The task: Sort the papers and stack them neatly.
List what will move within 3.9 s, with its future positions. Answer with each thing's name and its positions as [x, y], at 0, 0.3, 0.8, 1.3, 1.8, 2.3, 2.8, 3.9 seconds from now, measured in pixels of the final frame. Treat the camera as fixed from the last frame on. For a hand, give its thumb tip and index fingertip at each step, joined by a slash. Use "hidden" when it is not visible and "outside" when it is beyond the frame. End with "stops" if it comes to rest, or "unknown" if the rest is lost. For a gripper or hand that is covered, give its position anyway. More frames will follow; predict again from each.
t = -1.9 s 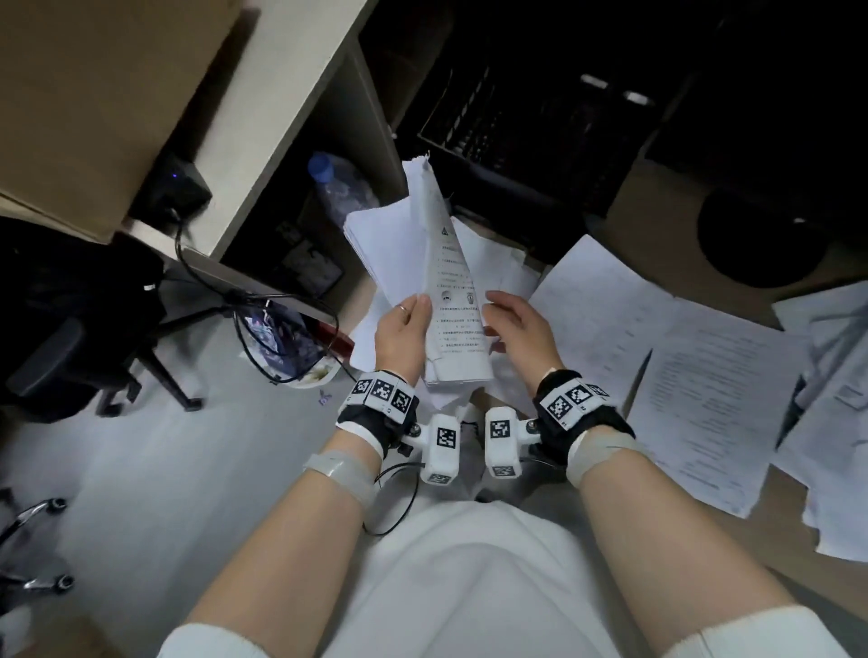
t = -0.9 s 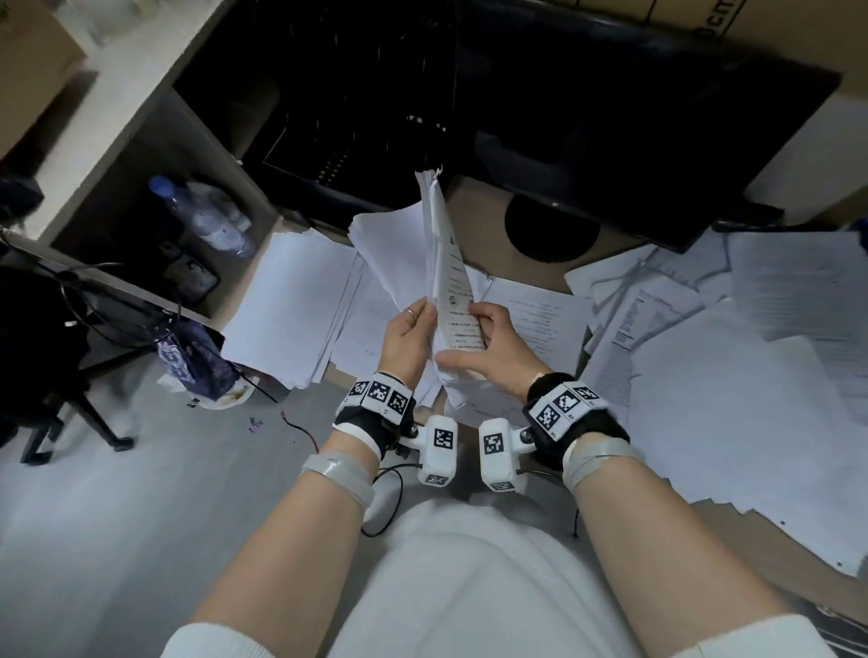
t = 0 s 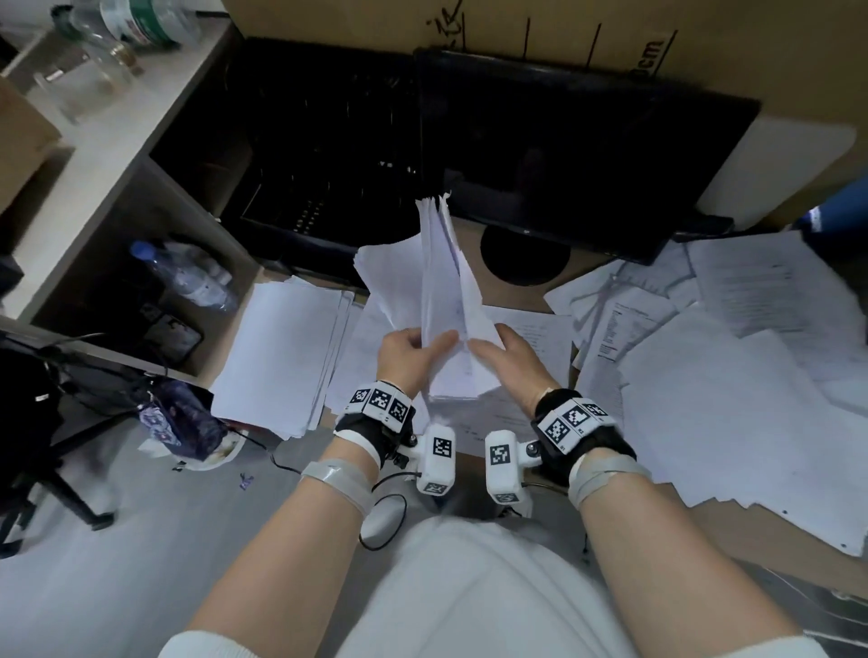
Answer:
bundle of white papers: [429, 292] [401, 277] [397, 248] [406, 246] [403, 257] [408, 274] [443, 296] [410, 317]
printed sheet with small pictures: [475, 305] [427, 273] [400, 251] [408, 262] [399, 272] [399, 280] [453, 292] [506, 366]
left hand: [454, 334]/[448, 341] [412, 315]/[408, 342] [423, 299]/[424, 314] [427, 293]/[441, 291] [414, 287]/[429, 286] [425, 305]/[434, 300] [432, 329]/[436, 315] [406, 342]/[415, 337]
right hand: [472, 337]/[473, 333] [465, 317]/[453, 321] [415, 318]/[424, 329] [424, 324]/[441, 292] [420, 350]/[436, 287] [422, 333]/[434, 336] [510, 335]/[508, 335] [505, 405]/[515, 389]

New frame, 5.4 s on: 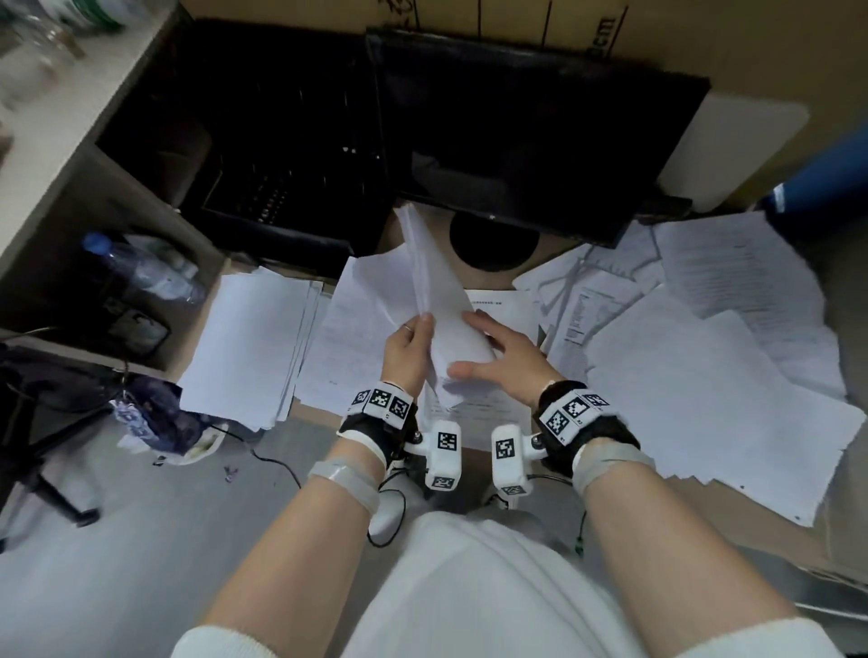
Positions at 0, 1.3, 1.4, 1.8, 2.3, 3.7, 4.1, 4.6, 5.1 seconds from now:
bundle of white papers: [431, 301] [389, 261] [376, 263] [269, 293] [158, 312] [282, 241] [302, 246] [303, 241] [282, 204]
blank white sheet: hidden [470, 272] [461, 274] [370, 319] [296, 330] [257, 338] stops
sheet with printed text lines: hidden [404, 289] [390, 288] [274, 329] [174, 344] hidden [329, 240] [378, 241] [303, 197]
sheet with printed table form: hidden hidden hidden hidden hidden [296, 248] [320, 254] [315, 249] hidden
left hand: [427, 315]/[443, 325] [379, 294]/[385, 283] [365, 290]/[372, 280] [261, 320]/[266, 316] [154, 339]/[164, 346] [278, 268]/[302, 272] [305, 288]/[312, 273] [295, 268]/[310, 266] [322, 256]/[328, 255]
right hand: [452, 369]/[463, 315] [452, 294]/[461, 304] [442, 297]/[450, 305] [347, 314]/[361, 327] [282, 346]/[300, 344] [293, 259]/[328, 249] [319, 288]/[345, 278] [431, 278]/[433, 284] [311, 282]/[310, 279]

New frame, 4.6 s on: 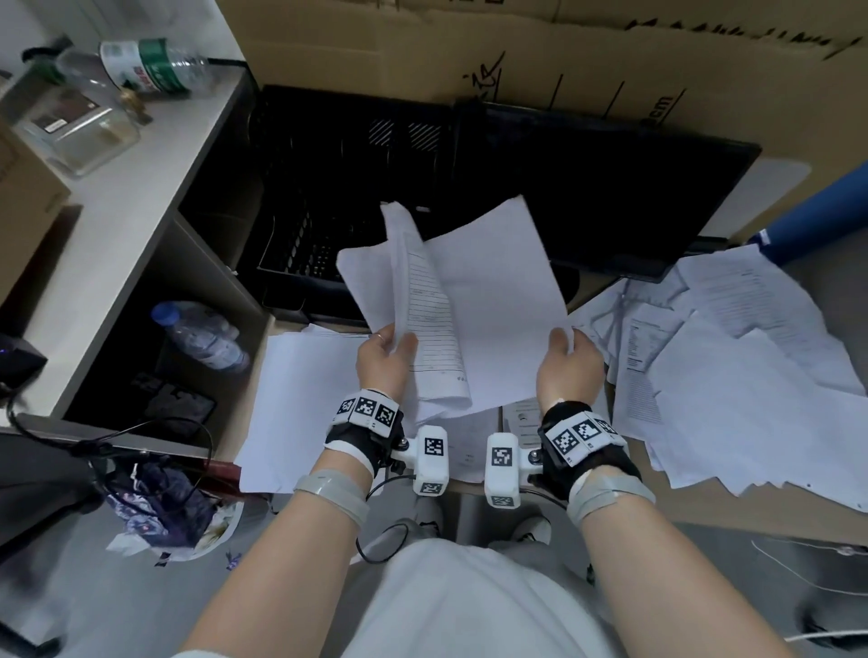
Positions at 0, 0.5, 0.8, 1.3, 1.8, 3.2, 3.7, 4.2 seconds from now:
bundle of white papers: [418, 305] [403, 271] [409, 314] [416, 310] [473, 350] [493, 330] [501, 342] [527, 331]
sheet with printed text lines: [499, 298] [447, 264] [466, 313] [495, 339] [566, 399] [574, 409] stops
sheet with printed table form: [431, 312] hidden hidden hidden [492, 364] [514, 335] [518, 335] [548, 333]
left hand: [416, 334]/[420, 329] [452, 319]/[450, 317] [439, 343]/[439, 326] [451, 362]/[453, 352] [481, 380]/[473, 374] [493, 358]/[503, 358] [527, 359]/[514, 363] [537, 354]/[544, 361]
right hand: [565, 330]/[557, 335] [460, 348]/[453, 345] [532, 327]/[555, 331] [554, 383]/[556, 382] [623, 445]/[623, 440] [536, 403]/[522, 343] [551, 374]/[534, 367] [578, 382]/[590, 384]

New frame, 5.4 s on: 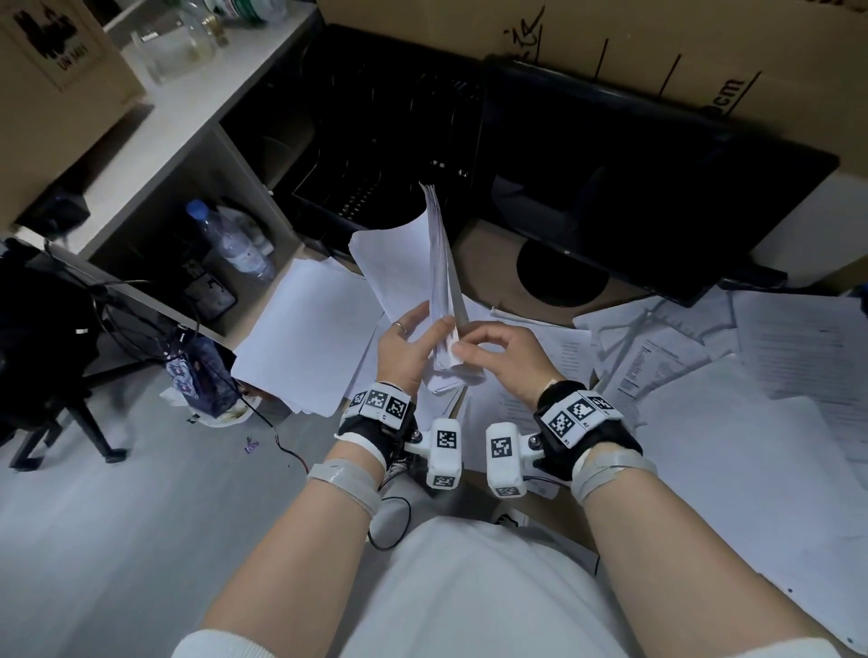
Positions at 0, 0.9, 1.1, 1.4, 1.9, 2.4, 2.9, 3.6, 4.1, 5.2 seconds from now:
bundle of white papers: [420, 278] [405, 299] [401, 313] [381, 300] [344, 251] [344, 295] [336, 291] [365, 321] [338, 301] [331, 275]
sheet with printed table form: [454, 292] [453, 289] [463, 304] [466, 297] [344, 270] [423, 344] [419, 342] [430, 336] [412, 319] [409, 323]
left hand: [453, 315]/[433, 306] [404, 337]/[409, 322] [398, 344]/[405, 334] [383, 325]/[391, 313] [354, 312]/[354, 295] [331, 329]/[338, 319] [320, 323]/[324, 313] [352, 352]/[355, 340] [328, 333]/[331, 321] [319, 320]/[321, 305]
right hand: [457, 347]/[459, 349] [472, 318]/[478, 322] [501, 328]/[507, 336] [538, 301]/[545, 308] [366, 295]/[367, 303] [456, 387]/[459, 397] [443, 382]/[457, 386] [434, 378]/[482, 370] [423, 346]/[453, 341] [363, 346]/[386, 330]

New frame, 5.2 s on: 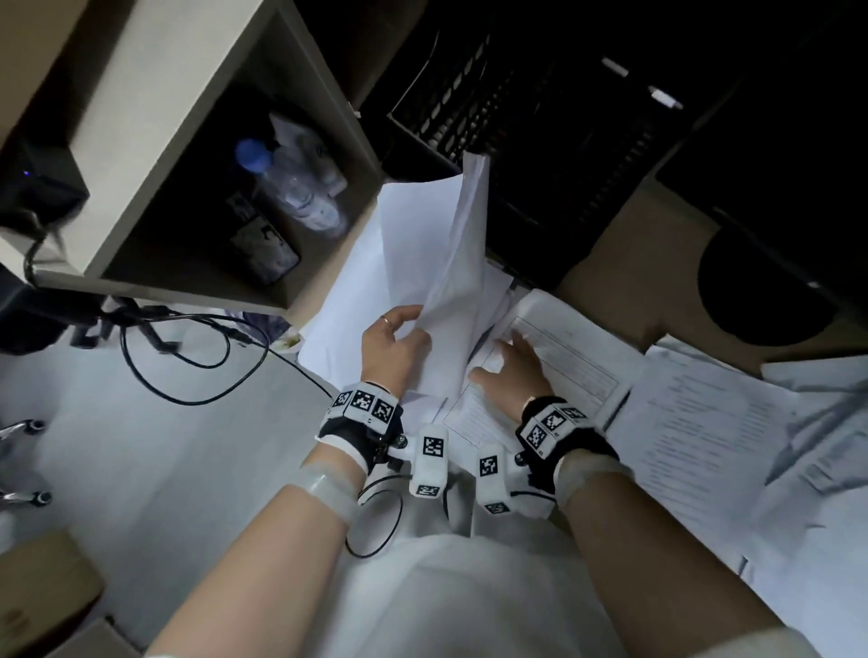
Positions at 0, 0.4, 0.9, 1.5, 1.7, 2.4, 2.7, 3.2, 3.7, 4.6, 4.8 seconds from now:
bundle of white papers: [442, 271] [442, 295] [495, 335] [683, 429] [700, 432] [579, 350] [539, 335] [323, 285] [356, 299] [373, 305] [372, 306]
sheet with printed table form: [553, 373] [538, 420] stops
blank white sheet: hidden hidden hidden hidden hidden [726, 487] [643, 456] [419, 382] [413, 349] stops
left hand: [423, 339]/[425, 315] [423, 344]/[430, 331] [493, 386]/[493, 377] [711, 497]/[670, 451] [724, 497]/[693, 463] [550, 404]/[569, 405] [504, 389]/[519, 374] [325, 342]/[332, 331] [340, 326]/[340, 357] [363, 324]/[379, 327] [358, 322]/[376, 333]
right hand: [471, 368]/[496, 336] [463, 340]/[471, 317] [503, 410]/[544, 357] [676, 537]/[714, 450] [706, 527]/[724, 453] [700, 440]/[683, 436] [642, 414]/[636, 405] [482, 396]/[474, 401] [426, 349]/[453, 331] [359, 404]/[423, 331] [354, 403]/[433, 329]

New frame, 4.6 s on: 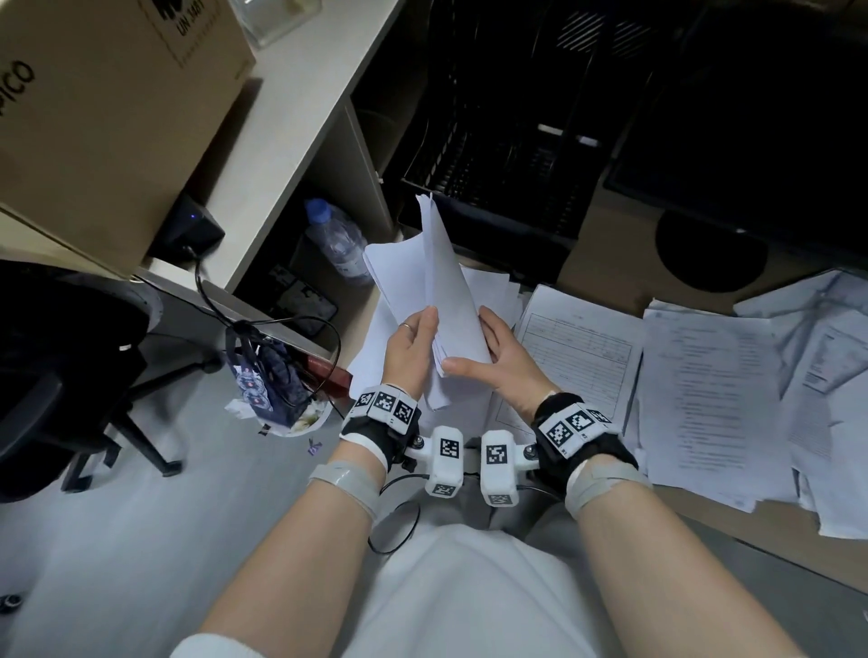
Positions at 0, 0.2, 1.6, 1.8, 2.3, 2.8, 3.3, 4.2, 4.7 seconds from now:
bundle of white papers: [437, 292] [436, 293] [394, 291] [444, 294] [608, 281] [736, 322] [723, 336] [481, 313] [473, 299]
blank white sheet: hidden hidden [470, 325] [401, 337] stops
sheet with faint sparse print: hidden hidden [410, 323] [457, 307] [629, 294] [815, 333] [826, 337] [554, 349] [578, 374]
left hand: [430, 309]/[440, 315] [426, 308]/[438, 319] [385, 330]/[386, 349] [435, 316]/[437, 335] [602, 310]/[591, 343] [734, 375]/[736, 372] [715, 376]/[724, 408] [513, 366]/[513, 381] [487, 333]/[487, 346]
right hand: [445, 366]/[476, 310] [442, 365]/[482, 308] [472, 364]/[500, 365] [488, 332]/[499, 323] [656, 328]/[647, 310] [817, 372]/[828, 406] outside [600, 380]/[630, 382] [619, 434]/[635, 423]

